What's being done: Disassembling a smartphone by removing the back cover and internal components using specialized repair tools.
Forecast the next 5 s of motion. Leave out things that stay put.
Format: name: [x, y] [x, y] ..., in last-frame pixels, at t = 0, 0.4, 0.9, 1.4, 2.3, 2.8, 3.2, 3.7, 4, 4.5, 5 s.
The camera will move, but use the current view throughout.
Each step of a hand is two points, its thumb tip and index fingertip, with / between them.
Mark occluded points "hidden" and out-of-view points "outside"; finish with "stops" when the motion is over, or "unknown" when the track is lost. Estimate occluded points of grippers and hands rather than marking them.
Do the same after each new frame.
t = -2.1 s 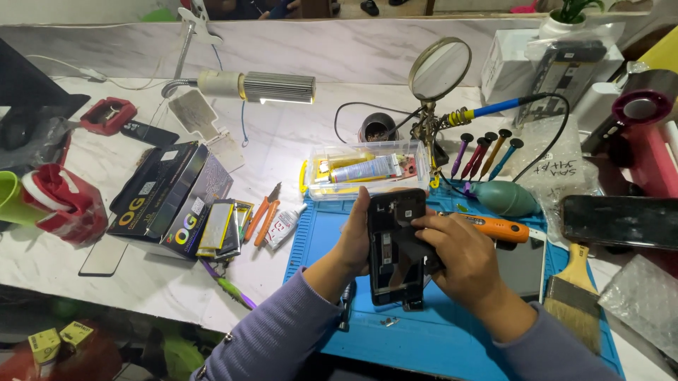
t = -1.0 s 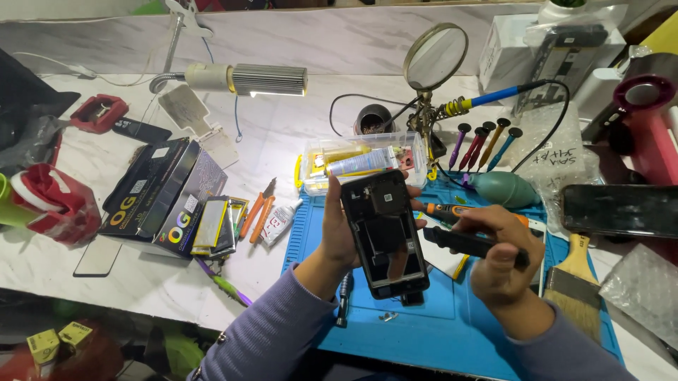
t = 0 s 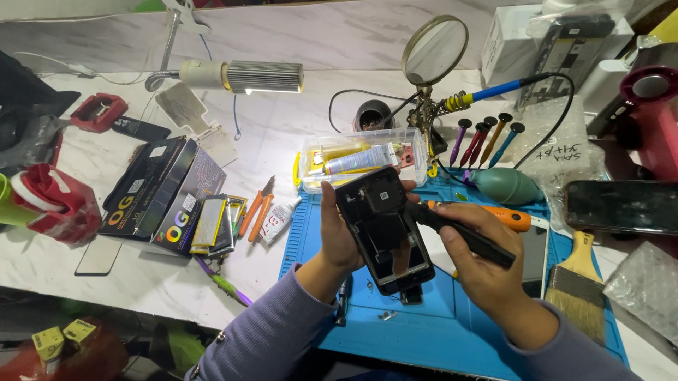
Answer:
black smartphone without back cover: [385, 230] [385, 234] [382, 230] [400, 225] [402, 226] [401, 227] [394, 229] [397, 228] [400, 230] [373, 215] [362, 207]
black-handled pry tool: [461, 233] [469, 237] [455, 260] [489, 260] [480, 263] [482, 271] [462, 287] [449, 289] [486, 260] [446, 263] [426, 279]
left hand: [322, 183]/[399, 174] [328, 182]/[412, 187] [364, 221]/[368, 178] [403, 212]/[376, 198] [397, 209]/[382, 201] [397, 212]/[382, 205] [391, 213]/[371, 211] [389, 210]/[372, 214] [396, 208]/[369, 208] [357, 178]/[337, 187] [345, 166]/[326, 180]
right hand: [446, 230]/[441, 211] [457, 232]/[449, 215] [450, 261]/[437, 237] [454, 249]/[476, 237] [443, 244]/[447, 230] [444, 248]/[446, 237] [432, 259]/[430, 250] [427, 254]/[426, 243] [444, 239]/[439, 231] [410, 233]/[405, 233] [409, 246]/[404, 243]

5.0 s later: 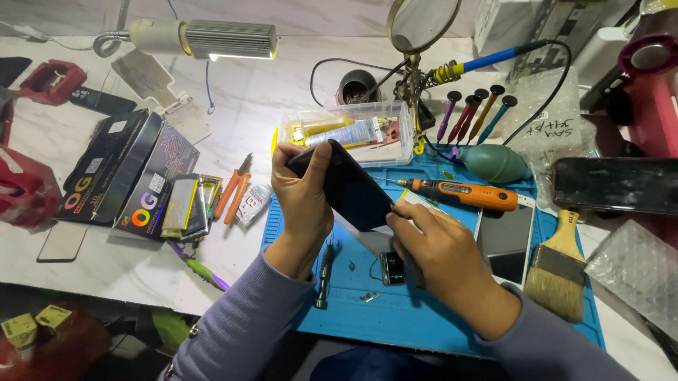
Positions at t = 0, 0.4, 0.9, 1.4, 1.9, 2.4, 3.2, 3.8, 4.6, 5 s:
black smartphone without back cover: [345, 186] [347, 186] [345, 182] [340, 195] hidden hidden [365, 182] [376, 180] [361, 176] [381, 182]
black-handled pry tool: [412, 262] [435, 224] [436, 221] [439, 249] hidden hidden [464, 210] [455, 233] [466, 217] [473, 232]
left hand: [325, 142]/[306, 157] [318, 134]/[302, 150] [309, 130]/[300, 144] [361, 195]/[328, 169] unknown
right hand: [395, 228]/[390, 224] [404, 214]/[399, 208] [405, 213]/[401, 205] [424, 233]/[427, 217] unknown

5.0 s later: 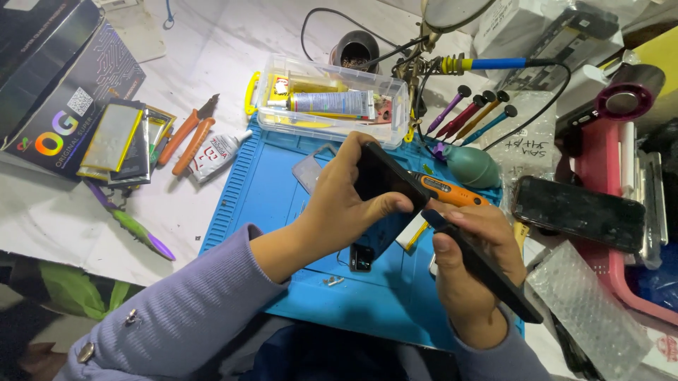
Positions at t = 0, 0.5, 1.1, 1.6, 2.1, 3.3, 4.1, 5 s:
black smartphone without back cover: [388, 187] [393, 213] [401, 207] [398, 199] [379, 201] [377, 201] [380, 189] [391, 214]
black-handled pry tool: [482, 266] [477, 261] [458, 279] [478, 281] [497, 271] [459, 282] [488, 240] [486, 268]
left hand: [412, 203]/[379, 160] [402, 184]/[382, 168] [408, 195]/[384, 182] [411, 204]/[378, 188] [411, 220]/[360, 177] [409, 220]/[357, 177] [419, 217]/[363, 172] [405, 189]/[375, 169]
right hand: [442, 235]/[456, 220] [441, 226]/[454, 210] [433, 221]/[449, 218] [442, 228]/[452, 221] [446, 236]/[453, 223] [433, 233]/[445, 233] [434, 220]/[437, 211] [440, 234]/[450, 220]

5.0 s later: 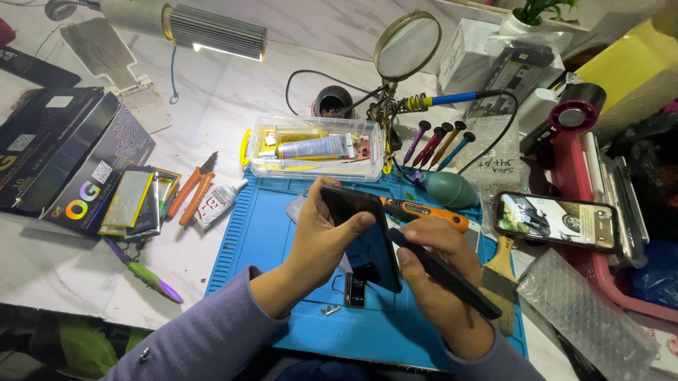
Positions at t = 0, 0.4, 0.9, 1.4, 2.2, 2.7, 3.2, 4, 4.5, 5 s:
black smartphone without back cover: [363, 237] [371, 243] [365, 237] [359, 237] [355, 237] [352, 219] [356, 209] [355, 217] [357, 243] [367, 271]
black-handled pry tool: [445, 274] [439, 276] [437, 285] [406, 321] [452, 275] [451, 271] [454, 269] [455, 266] [453, 279] [466, 283]
left hand: [371, 215]/[347, 201] [384, 238]/[354, 212] [380, 232]/[348, 208] [385, 246]/[343, 230] [388, 246]/[336, 223] [389, 239]/[334, 198] [385, 236]/[347, 170] [386, 245]/[352, 175] [381, 240]/[352, 197] [374, 225]/[355, 231]
right hand: [403, 249]/[409, 236] [406, 238]/[412, 231] [401, 255]/[413, 247] [391, 265]/[394, 267] [408, 252]/[423, 245] [410, 248]/[422, 237] [412, 242]/[426, 232] [410, 246]/[421, 233] [407, 252]/[422, 241] [421, 252]/[438, 244]

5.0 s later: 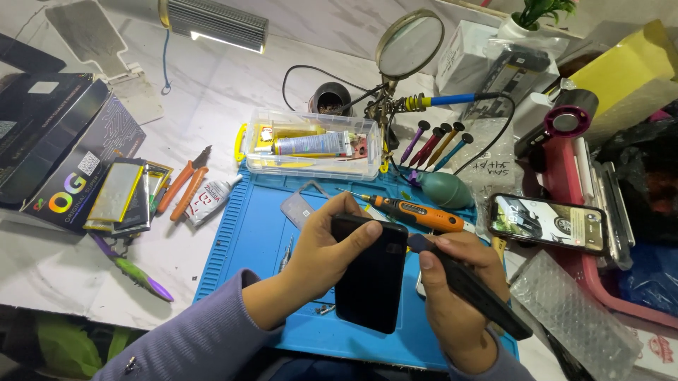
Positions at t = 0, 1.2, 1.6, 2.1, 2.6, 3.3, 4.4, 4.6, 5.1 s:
black smartphone without back cover: [371, 273] [377, 261] [385, 276] [385, 290] [387, 281] [369, 258] [365, 253] [365, 254] [361, 247]
black-handled pry tool: [470, 287] [437, 314] [472, 256] [492, 268] [499, 288] [466, 312] [440, 329] [474, 270] [475, 275]
left hand: [379, 227]/[358, 232] [384, 245]/[360, 246] [382, 232]/[362, 237] [388, 239]/[375, 240] [394, 257]/[376, 252] [385, 267]/[360, 250] [385, 265]/[362, 245] [384, 268]/[359, 247] [387, 256]/[350, 210]
right hand: [425, 254]/[443, 247] [408, 256]/[418, 253] [421, 234]/[430, 229] [442, 250]/[451, 244] [440, 275]/[449, 258] [409, 282]/[420, 270] [398, 277]/[407, 258] [416, 262]/[426, 254] [422, 262]/[430, 246]

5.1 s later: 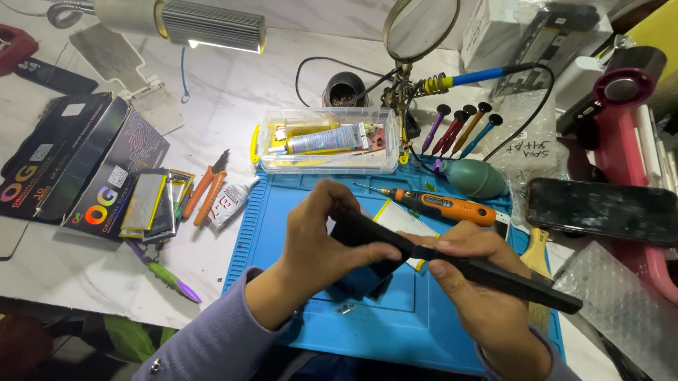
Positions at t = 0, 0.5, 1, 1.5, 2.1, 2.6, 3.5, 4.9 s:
black smartphone without back cover: [368, 249] [391, 236] [387, 244] [387, 244] [390, 245] [389, 246] [394, 253] [390, 233]
black-handled pry tool: [496, 278] [517, 280] [496, 298] [446, 341] [468, 325] [463, 319] [487, 240] [445, 208]
left hand: [396, 258]/[354, 210] [407, 269]/[386, 194] [401, 260]/[388, 203] [408, 260]/[384, 215] [405, 259]/[386, 216] [399, 259]/[388, 214] [401, 277]/[402, 201] [403, 271]/[416, 204]
right hand: [435, 264]/[442, 247] [449, 256]/[459, 241] [424, 272]/[434, 258] [408, 263]/[410, 268] [419, 264]/[423, 261] [412, 259]/[418, 255] [434, 232]/[444, 225] [423, 205]/[402, 184]

